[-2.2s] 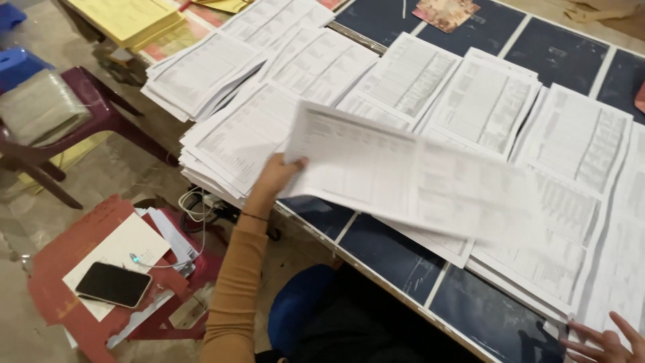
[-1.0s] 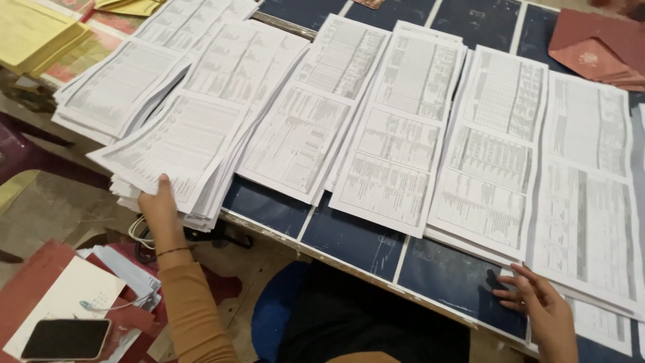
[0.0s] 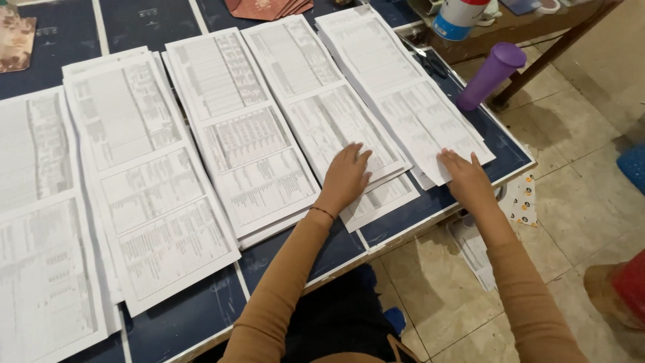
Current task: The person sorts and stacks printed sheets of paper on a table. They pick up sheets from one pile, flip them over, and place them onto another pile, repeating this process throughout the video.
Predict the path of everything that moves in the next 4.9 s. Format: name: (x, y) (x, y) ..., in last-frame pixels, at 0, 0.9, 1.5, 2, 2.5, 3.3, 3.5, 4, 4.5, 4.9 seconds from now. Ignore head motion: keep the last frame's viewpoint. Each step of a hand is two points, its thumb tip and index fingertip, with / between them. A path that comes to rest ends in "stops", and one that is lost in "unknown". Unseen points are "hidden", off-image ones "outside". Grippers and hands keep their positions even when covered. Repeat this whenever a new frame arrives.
set of printed sheets: (397, 89) (369, 91) (366, 95) (365, 98) (360, 99) (341, 119) (323, 118) (259, 131) stops
left hand: (369, 174)/(370, 155) (357, 185)/(357, 187) (366, 189)/(360, 185) (368, 189)/(362, 187) (357, 190)/(362, 186) (295, 207)/(279, 178) (296, 229)/(289, 200) (280, 217)/(287, 217) (296, 230)/(277, 215) (280, 221)/(282, 215)
right hand: (454, 179)/(439, 154) (398, 153)/(382, 144) (378, 182)/(376, 179) (378, 181)/(382, 181) (388, 164)/(374, 155) (396, 146)/(387, 141) (363, 141)/(348, 134) (302, 189)/(286, 186) (305, 183)/(290, 180) (299, 186)/(284, 181)

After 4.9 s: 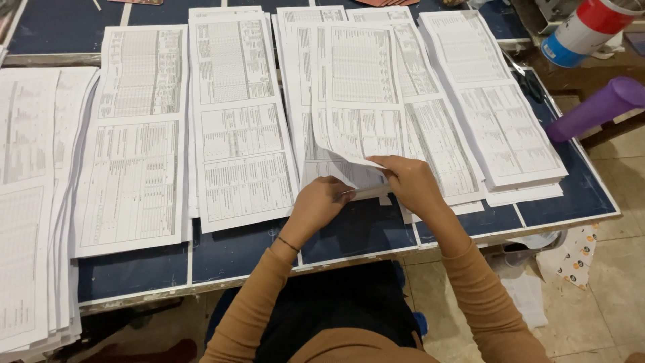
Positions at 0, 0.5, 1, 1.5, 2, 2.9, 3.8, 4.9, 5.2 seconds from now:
set of printed sheets: (358, 107) (352, 110) (347, 114) (358, 115) (271, 96) (250, 131) (244, 134) (232, 119) (190, 148)
left hand: (353, 196)/(354, 191) (344, 192)/(347, 195) (332, 197)/(341, 190) (231, 228)/(245, 201) (245, 215)/(252, 211) (237, 222)/(246, 223) (161, 233)/(148, 204) (122, 246)/(129, 226) (200, 281)/(202, 263)
right hand: (385, 167)/(371, 159) (384, 169)/(368, 162) (376, 195)/(359, 187) (420, 153)/(430, 162) (303, 144)/(286, 133) (285, 188)/(266, 181) (292, 196)/(283, 193) (292, 147)/(269, 131) (231, 220)/(199, 207)

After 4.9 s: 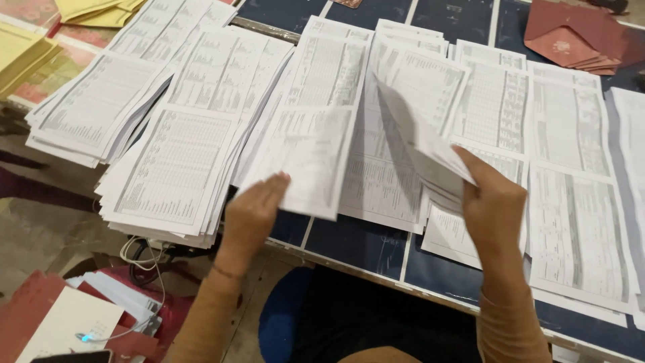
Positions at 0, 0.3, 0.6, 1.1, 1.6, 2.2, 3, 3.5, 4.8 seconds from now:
set of printed sheets: (423, 126) (364, 136) (348, 168) (389, 205) (432, 255) (465, 219) (422, 239) (448, 253) (193, 113)
left hand: (273, 192)/(288, 179) (317, 250)/(329, 236) (329, 249)/(335, 248) (385, 293)/(392, 270) (310, 190)/(332, 191) (323, 209)/(313, 191) (316, 226)/(304, 236) (322, 223)/(316, 225) (140, 195)/(135, 195)
right hand: (468, 172)/(455, 149) (371, 211)/(353, 189) (350, 280)/(351, 241) (511, 285)/(501, 263) (599, 315)/(614, 276) outside (581, 317)/(595, 304) (578, 315)/(588, 301) (512, 267)/(500, 257)

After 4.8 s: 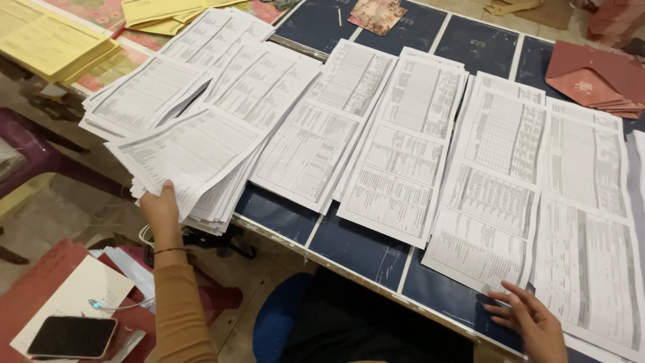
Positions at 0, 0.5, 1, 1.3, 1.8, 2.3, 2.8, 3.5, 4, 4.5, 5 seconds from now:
set of printed sheets: (224, 116) (234, 115) (241, 117) stops
set of printed sheets: outside outside outside outside outside outside outside outside outside outside (641, 275)
left hand: (167, 181)/(162, 181) (179, 182)/(178, 187) (316, 161)/(292, 144) (337, 161)/(329, 145) (340, 160)/(343, 148) (344, 168)/(354, 156) (345, 170)/(355, 158) (457, 215)/(465, 200) (591, 360)/(610, 315) outside/(583, 362) (553, 348)/(554, 358)
right hand: (512, 294)/(502, 284) (504, 292)/(494, 283) (373, 284)/(366, 271) (326, 312)/(330, 307) (333, 311)/(336, 296) (349, 300)/(334, 285) (355, 319)/(337, 304) (500, 320)/(487, 318) outside outside outside/(633, 354)

